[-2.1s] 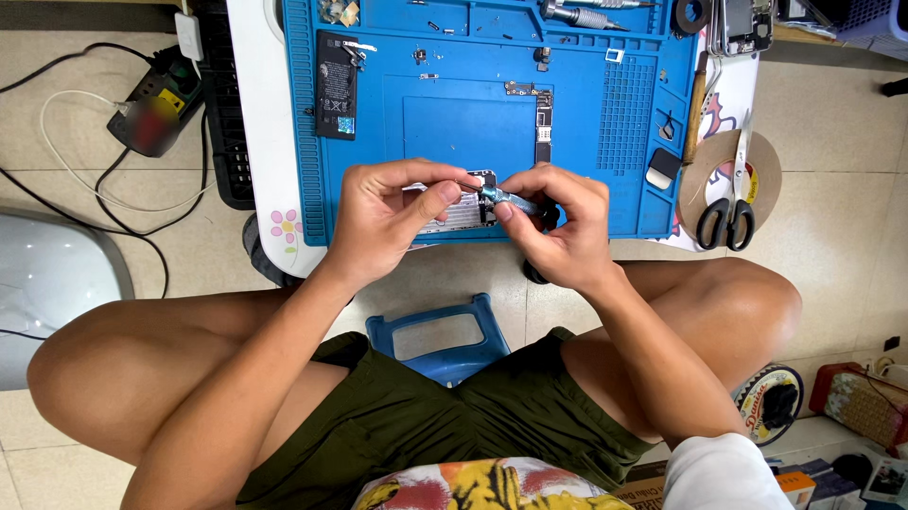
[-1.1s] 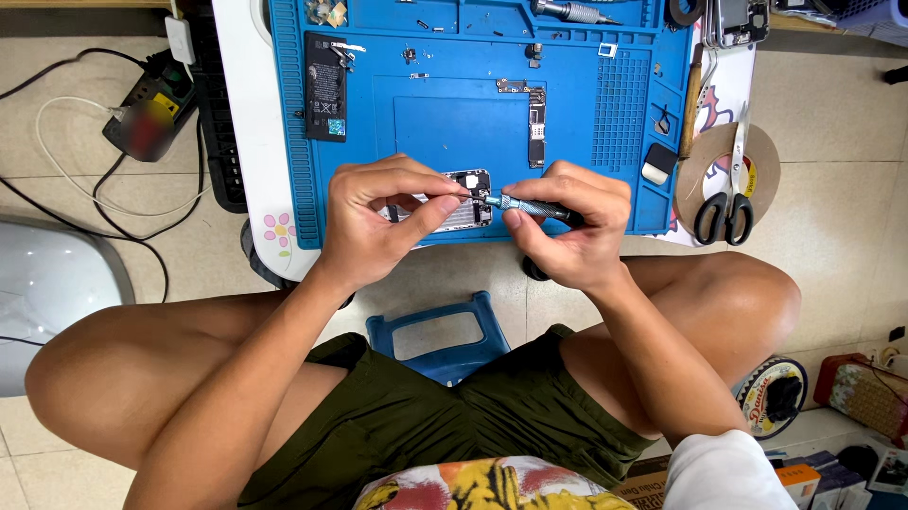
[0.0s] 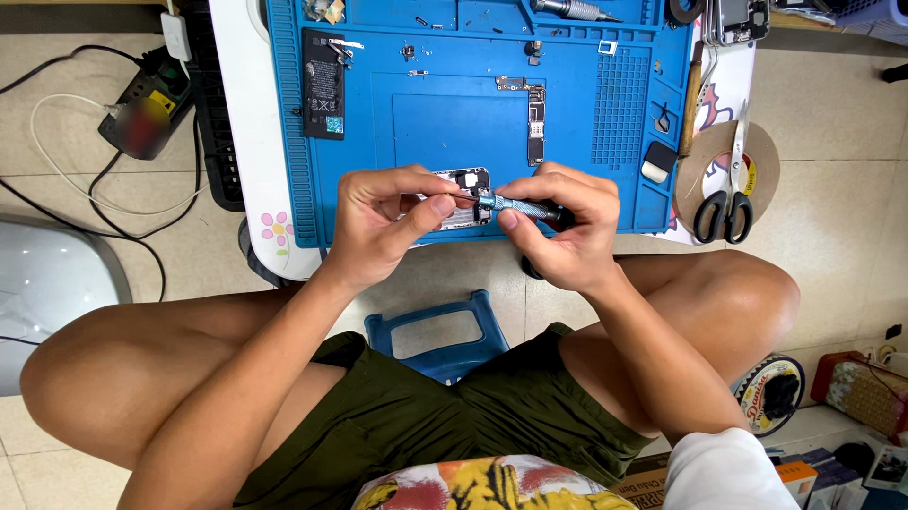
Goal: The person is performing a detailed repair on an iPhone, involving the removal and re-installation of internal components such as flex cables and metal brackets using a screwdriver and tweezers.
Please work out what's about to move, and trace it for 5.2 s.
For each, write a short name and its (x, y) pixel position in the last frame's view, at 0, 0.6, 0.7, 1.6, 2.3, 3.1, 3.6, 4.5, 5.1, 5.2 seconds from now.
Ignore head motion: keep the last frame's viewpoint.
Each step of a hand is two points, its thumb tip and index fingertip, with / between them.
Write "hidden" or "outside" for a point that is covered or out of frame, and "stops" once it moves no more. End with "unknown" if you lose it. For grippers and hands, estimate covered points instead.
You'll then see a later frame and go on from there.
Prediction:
silver iPhone rear housing: (448, 203) (448, 203) (448, 203) (448, 203) (448, 203) (448, 203) (443, 206) (497, 176) (532, 163) (538, 165)
blue and black precision screwdriver: (522, 207) (506, 206) (506, 205) (525, 206) (542, 209) (573, 179) (573, 182) (607, 162) (612, 178) (606, 182)
left hand: (453, 200)/(457, 188) (453, 196)/(458, 185) (454, 198)/(459, 184) (456, 198)/(459, 186) (467, 203)/(475, 205) (402, 185)/(404, 175) (393, 181)/(394, 175) (446, 180)/(463, 168) (469, 172)/(482, 155) (473, 174)/(486, 157)
right hand: (496, 204)/(494, 195) (496, 199)/(480, 209) (496, 198)/(478, 210) (499, 202)/(497, 199) (509, 209)/(510, 195) (545, 175)/(548, 162) (545, 175)/(550, 164) (590, 155)/(593, 142) (592, 172)/(598, 156) (584, 180)/(590, 163)

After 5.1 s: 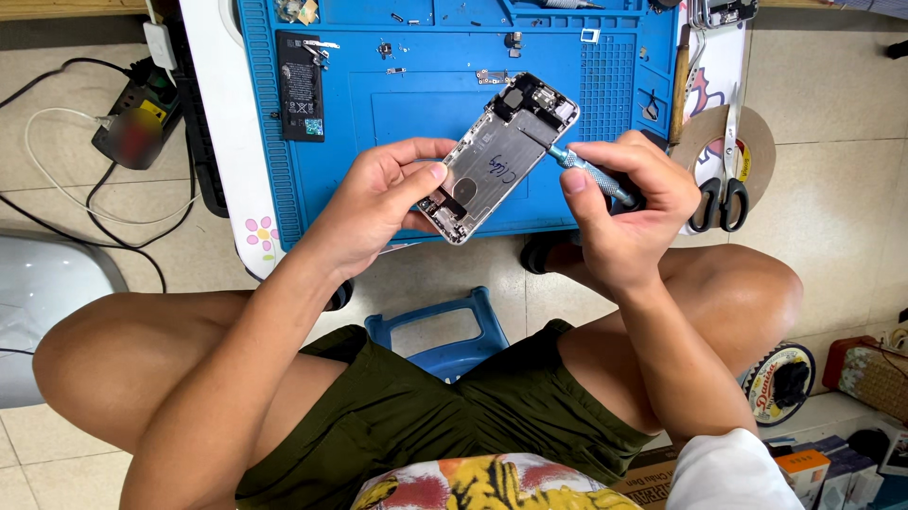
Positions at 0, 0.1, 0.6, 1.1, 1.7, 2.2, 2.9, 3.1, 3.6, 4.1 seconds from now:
silver iPhone rear housing: (497, 159) (502, 160) (506, 159) (510, 151) (515, 151) (513, 139) (525, 128) (532, 128) (535, 138) (534, 145)
blue and black precision screwdriver: (585, 170) (578, 175) (528, 204) (519, 203) (517, 202) (512, 198) (516, 186) (521, 184) (527, 194) (527, 201)
left hand: (443, 170)/(458, 152) (447, 172)/(462, 154) (447, 172)/(463, 152) (449, 171)/(465, 144) (453, 175)/(471, 147) (455, 176)/(465, 137) (456, 160)/(461, 121) (466, 164)/(470, 124) (473, 175)/(479, 138) (475, 182)/(481, 147)
right hand: (564, 165)/(570, 149) (556, 173)/(562, 156) (513, 198)/(514, 189) (507, 198)/(509, 192) (506, 198)/(507, 192) (507, 196)/(503, 187) (512, 189)/(514, 179) (525, 188)/(520, 177) (519, 198)/(527, 182) (509, 203)/(524, 187)

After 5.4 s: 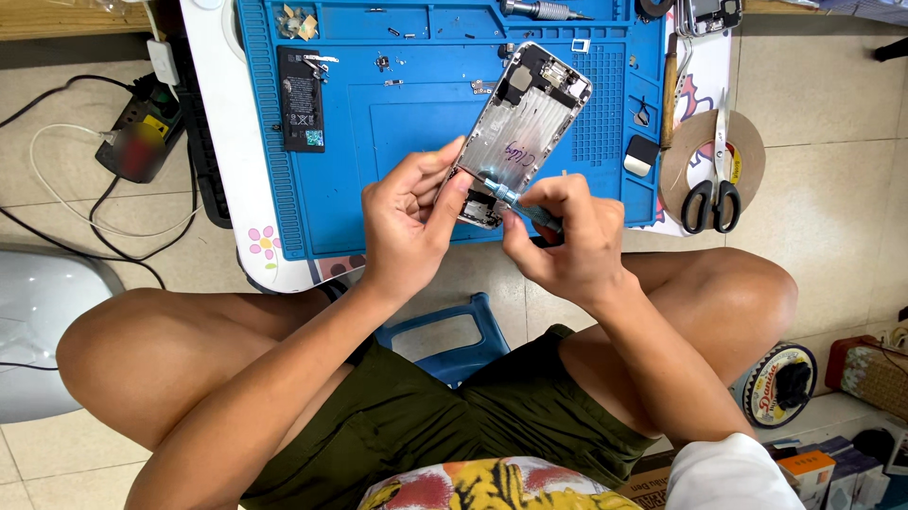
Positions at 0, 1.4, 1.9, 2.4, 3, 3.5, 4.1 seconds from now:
blue and black precision screwdriver: (515, 200) (534, 202) (526, 199) (521, 195) (518, 185) (517, 185) (726, 101)
left hand: (463, 173)/(465, 137) (463, 194)/(454, 164) (457, 186)/(450, 158) (459, 181)/(452, 153) (457, 173)/(453, 146) (468, 171)/(465, 143) (469, 166)/(469, 127)
right hand: (510, 213)/(527, 200) (536, 211)/(545, 195) (536, 209)/(545, 194) (530, 202)/(537, 204) (530, 184)/(537, 197) (539, 168)/(537, 225) (739, 114)/(753, 98)

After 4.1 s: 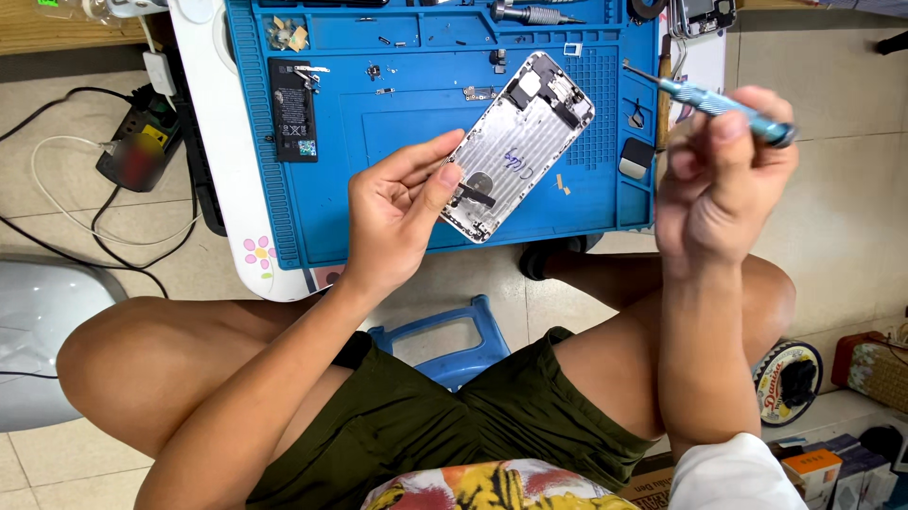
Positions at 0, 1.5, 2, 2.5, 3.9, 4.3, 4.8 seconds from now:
silver iPhone rear housing: (514, 147) (491, 223) (491, 234) (496, 245) (509, 236) (495, 245) (494, 251)
blue and black precision screwdriver: (714, 105) (588, 178) (559, 208) (555, 204) (560, 195) (555, 217) (565, 218)
left hand: (456, 174)/(457, 135) (452, 196)/(466, 184) (472, 206)/(484, 199) (484, 212)/(498, 204) (491, 252)/(495, 172) (498, 245)/(508, 188) (499, 249)/(511, 195)
right hand: (726, 118)/(741, 101) (533, 202)/(542, 192) (501, 211)/(513, 205) (498, 208)/(513, 219) (518, 194)/(519, 209) (502, 210)/(507, 180) (507, 224)/(523, 210)

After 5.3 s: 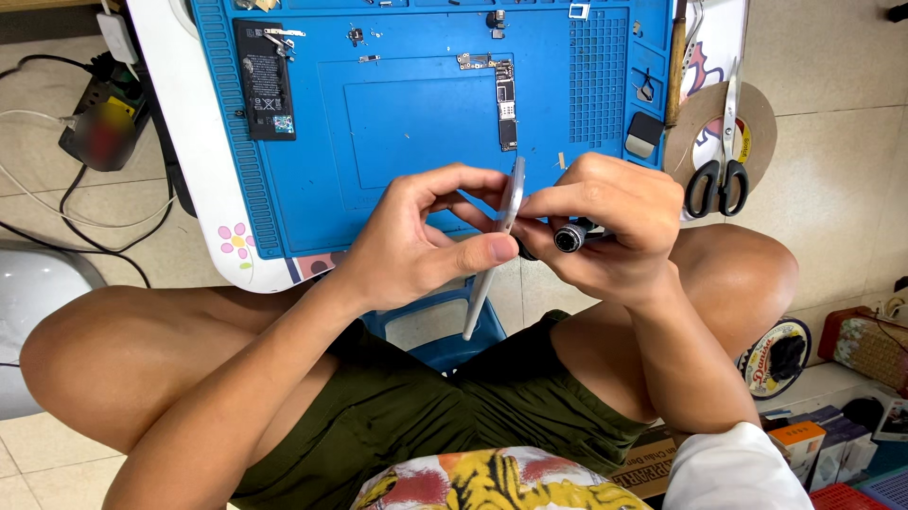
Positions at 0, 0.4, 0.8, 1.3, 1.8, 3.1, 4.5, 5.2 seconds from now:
blue and black precision screwdriver: (572, 237) (577, 224) (625, 224) (616, 196) (589, 188) (604, 190) (588, 186) (582, 185)
gold flex cable: hidden (525, 203) (537, 196) (538, 176) (531, 171) (539, 165) hidden hidden
left hand: (513, 246)/(519, 187) (500, 235)/(517, 185) (480, 222)/(514, 195) (487, 225)/(516, 188) (481, 213)/(507, 181) (478, 205)/(506, 180) (464, 268)/(525, 187) (469, 280)/(509, 164)
right hand: (514, 215)/(522, 216) (536, 202)/(550, 202) (555, 190)/(574, 200) (566, 154)/(564, 173) (556, 160)/(551, 173) (564, 151)/(567, 167) (532, 201)/(537, 191) (533, 195)/(529, 188)

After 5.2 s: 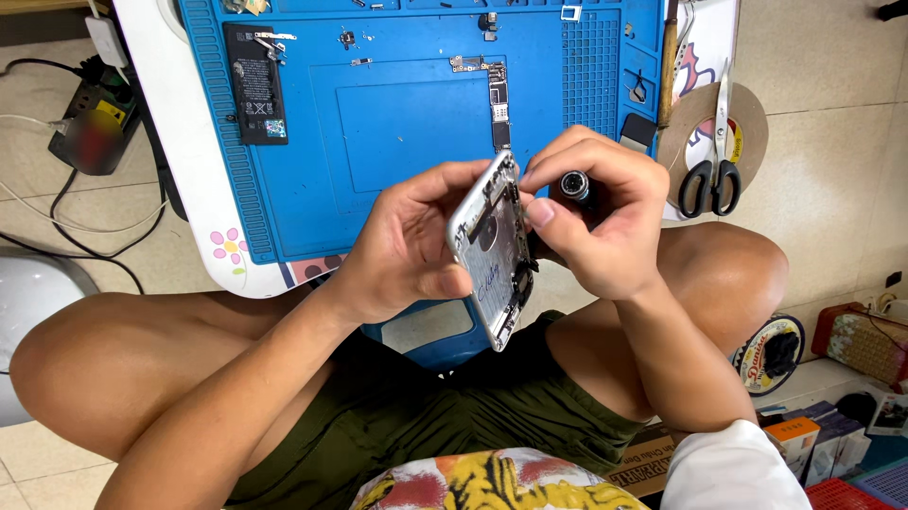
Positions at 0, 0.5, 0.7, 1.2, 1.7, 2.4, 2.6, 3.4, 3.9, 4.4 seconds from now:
silver iPhone rear housing: (492, 249) (481, 238) (481, 238) (488, 253) (482, 263) (476, 265) (470, 262) (463, 250) (465, 251) (475, 245)
blue and black precision screwdriver: (576, 187) (588, 174) (587, 175) (546, 230) (551, 225) (577, 213) (599, 203) (592, 204) (587, 204) (572, 192)
gold flex cable: hidden hidden hidden hidden hidden (519, 214) (534, 203) (531, 179) (529, 179) (520, 170)
left hand: (464, 284)/(503, 166) (451, 243)/(492, 154) (456, 238)/(490, 154) (485, 233)/(507, 184) (496, 240)/(514, 198) (487, 236)/(513, 201) (475, 224)/(508, 198) (456, 208)/(490, 181) (466, 218)/(493, 184) (471, 221)/(485, 174)
right hand: (527, 198)/(523, 190) (546, 168)/(539, 166) (540, 170)/(539, 162) (494, 222)/(497, 195) (494, 226)/(507, 206) (515, 220)/(539, 214) (543, 201)/(562, 202) (601, 140)/(557, 176) (616, 156)/(562, 175) (583, 147)/(548, 159)

